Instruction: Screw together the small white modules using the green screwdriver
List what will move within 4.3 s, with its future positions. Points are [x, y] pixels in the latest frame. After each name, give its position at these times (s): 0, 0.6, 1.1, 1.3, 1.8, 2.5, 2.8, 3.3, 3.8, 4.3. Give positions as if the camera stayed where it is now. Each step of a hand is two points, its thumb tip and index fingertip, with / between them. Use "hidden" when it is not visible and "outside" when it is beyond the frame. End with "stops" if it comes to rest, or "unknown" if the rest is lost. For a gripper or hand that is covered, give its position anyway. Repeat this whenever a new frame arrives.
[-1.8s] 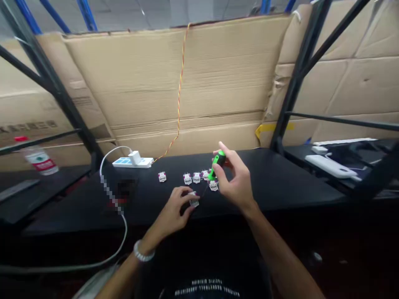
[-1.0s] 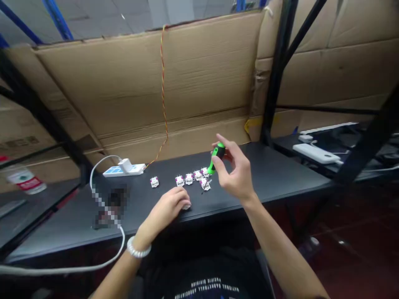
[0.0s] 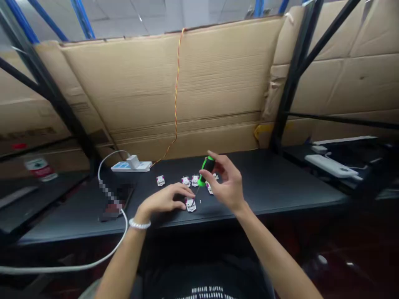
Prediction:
green and black screwdriver: [205, 174] [200, 176] [200, 178] [200, 177] [196, 179] [185, 178] [181, 176] [189, 172] stops
right hand: [202, 171]/[205, 153] [197, 176]/[200, 158] [197, 177]/[200, 159] [198, 177]/[200, 159] [198, 179]/[195, 161] [181, 175]/[177, 161] [178, 174]/[174, 160] [186, 169]/[184, 156] [187, 162]/[183, 150] [188, 162]/[181, 151]

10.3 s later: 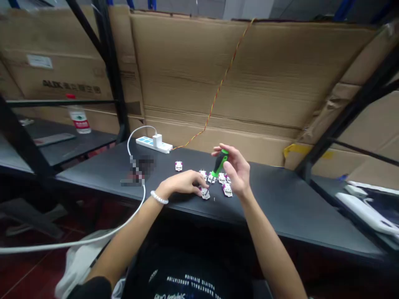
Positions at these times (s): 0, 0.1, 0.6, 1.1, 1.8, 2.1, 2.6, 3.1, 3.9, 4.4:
green and black screwdriver: [218, 164] [218, 167] [217, 163] [219, 162] [221, 162] [227, 160] [228, 160] [244, 159] [253, 168] [254, 168]
small white module: [205, 194] [205, 194] [205, 194] [206, 193] [206, 193] [206, 193] [206, 195] [208, 197] [211, 196] [214, 188]
left hand: [202, 196]/[208, 192] [202, 196]/[208, 193] [202, 196]/[207, 193] [202, 196]/[208, 192] [202, 196]/[209, 192] [202, 198]/[211, 190] [209, 205]/[219, 198] [208, 206]/[217, 199] [215, 202]/[219, 204] [215, 195]/[220, 195]
right hand: [222, 163]/[219, 146] [216, 166]/[218, 148] [214, 161]/[217, 143] [218, 160]/[221, 141] [221, 159]/[223, 140] [225, 157]/[227, 140] [227, 156]/[230, 140] [242, 154]/[248, 139] [251, 164]/[259, 150] [251, 165]/[258, 150]

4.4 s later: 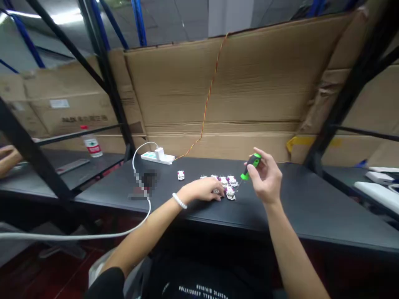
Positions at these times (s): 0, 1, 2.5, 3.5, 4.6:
green and black screwdriver: [250, 168] [250, 167] [229, 177] [224, 181] [218, 178]
small white module: [181, 175] hidden [208, 207] stops
left hand: [219, 200]/[224, 200] [202, 178]/[206, 173] [213, 216]/[216, 204] stops
right hand: [247, 165]/[251, 150] [247, 164]/[251, 150] [228, 175]/[231, 157] [220, 178]/[221, 162] [216, 173]/[213, 154]

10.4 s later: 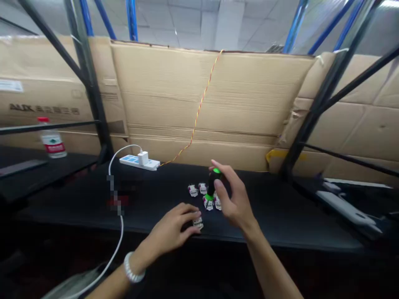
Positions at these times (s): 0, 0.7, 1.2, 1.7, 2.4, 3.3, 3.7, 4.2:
green and black screwdriver: [212, 185] [211, 185] [212, 184] [215, 184] [222, 182] [216, 191] [213, 191] [201, 195]
right hand: [213, 181]/[209, 163] [212, 184]/[209, 161] [215, 184]/[213, 161] [218, 183]/[217, 160] [224, 181]/[225, 161] [216, 189]/[220, 171] [212, 191]/[216, 172] [203, 190]/[199, 175]

